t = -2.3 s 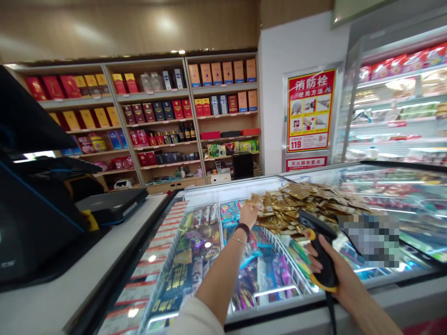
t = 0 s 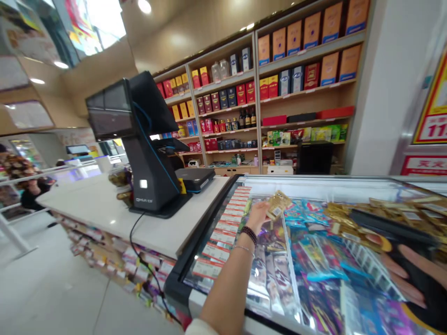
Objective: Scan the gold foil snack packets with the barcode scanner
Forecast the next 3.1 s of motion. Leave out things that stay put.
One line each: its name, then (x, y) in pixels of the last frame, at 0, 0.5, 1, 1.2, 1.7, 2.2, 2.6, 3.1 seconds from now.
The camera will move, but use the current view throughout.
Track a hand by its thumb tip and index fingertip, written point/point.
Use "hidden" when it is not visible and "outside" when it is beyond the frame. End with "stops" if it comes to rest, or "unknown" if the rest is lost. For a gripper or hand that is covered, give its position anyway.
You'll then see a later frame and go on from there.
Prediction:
black and yellow barcode scanner: hidden hidden hidden outside outside outside (418, 255) (327, 236)
gold foil snack packet: (278, 204) (225, 203) (224, 209) stops
gold foil snack packet: hidden hidden hidden hidden hidden (318, 206) (276, 203) (274, 203)
left hand: (269, 203)/(273, 204) (226, 209)/(225, 202) (265, 212)/(266, 203) (316, 215)/(312, 207) (363, 228)/(353, 219) (319, 203)/(322, 201) (270, 200)/(269, 204) (265, 199)/(267, 201)

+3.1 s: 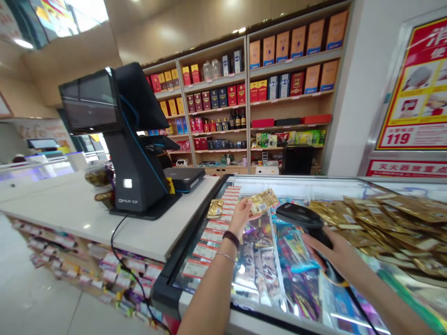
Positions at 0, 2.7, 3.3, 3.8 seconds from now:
black and yellow barcode scanner: (311, 231) outside outside outside
gold foil snack packet: (263, 202) (216, 204) stops
gold foil snack packet: hidden hidden (340, 233) (317, 218)
left hand: (255, 198)/(257, 200) (251, 206)/(251, 200) (340, 241)/(324, 227) (315, 222)/(314, 216)
right hand: (299, 231)/(305, 245) (443, 232)/(426, 240) outside outside

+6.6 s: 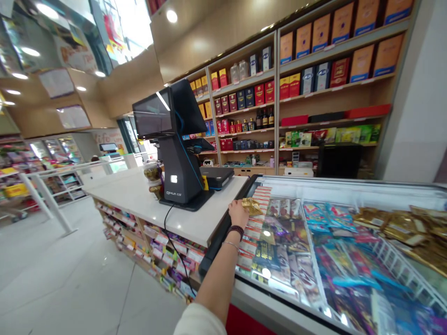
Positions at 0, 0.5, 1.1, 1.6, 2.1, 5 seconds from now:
black and yellow barcode scanner: hidden outside outside outside (398, 259) hidden
gold foil snack packet: hidden hidden (371, 216) (344, 211) (315, 205) (247, 210)
left hand: (246, 209)/(244, 202) (291, 201)/(290, 194) (377, 229)/(358, 217) unknown

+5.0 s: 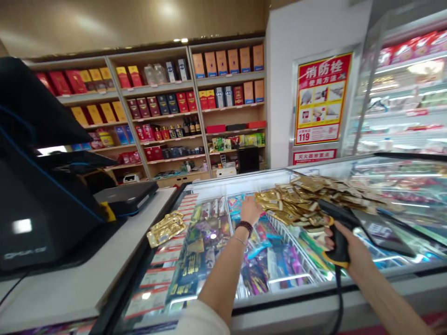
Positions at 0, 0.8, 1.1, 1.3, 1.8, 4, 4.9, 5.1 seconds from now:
black and yellow barcode scanner: hidden (339, 234) (315, 227) (277, 225) (246, 233) (325, 210) (321, 208) (320, 207)
gold foil snack packet: (264, 200) (242, 206) (234, 208) (226, 210) (217, 213) (158, 240) (169, 242) (169, 242)
gold foil snack packet: hidden hidden hidden hidden hidden hidden (262, 191) (251, 193)

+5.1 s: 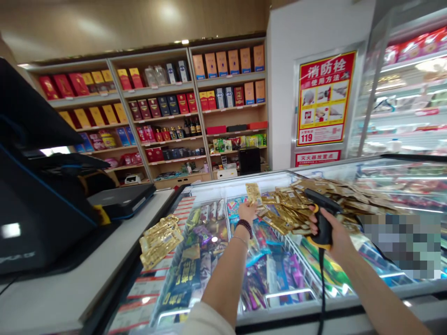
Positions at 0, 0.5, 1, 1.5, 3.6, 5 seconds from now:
black and yellow barcode scanner: (323, 215) (266, 217) (242, 230) (243, 230) (335, 221) hidden
gold foil snack packet: (249, 197) (212, 203) (206, 207) (205, 210) (174, 219) (174, 219)
gold foil snack packet: hidden hidden hidden hidden (264, 200) (228, 213)
right hand: (314, 207)/(312, 210) (257, 211)/(261, 217) (228, 228)/(236, 237) (230, 224)/(238, 237) (325, 211)/(327, 215) unknown

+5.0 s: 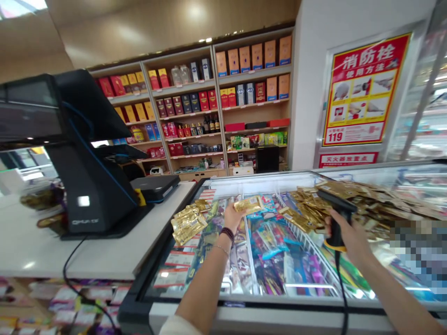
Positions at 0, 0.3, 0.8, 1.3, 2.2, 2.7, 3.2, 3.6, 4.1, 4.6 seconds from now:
black and yellow barcode scanner: hidden (277, 212) (269, 216) (269, 217) (333, 210) (386, 223) (384, 223) (336, 211) (267, 212) (267, 223)
gold foil snack packet: (248, 205) (238, 199) (235, 198) (235, 199) (192, 212) stops
gold foil snack packet: hidden hidden hidden hidden hidden (286, 211) (266, 206) (251, 203) (237, 201) (236, 200)
left hand: (250, 209)/(243, 205) (239, 200)/(233, 201) (235, 200)/(230, 199) (235, 201)/(231, 200) (191, 213)/(186, 203) (295, 210)/(286, 204) unknown

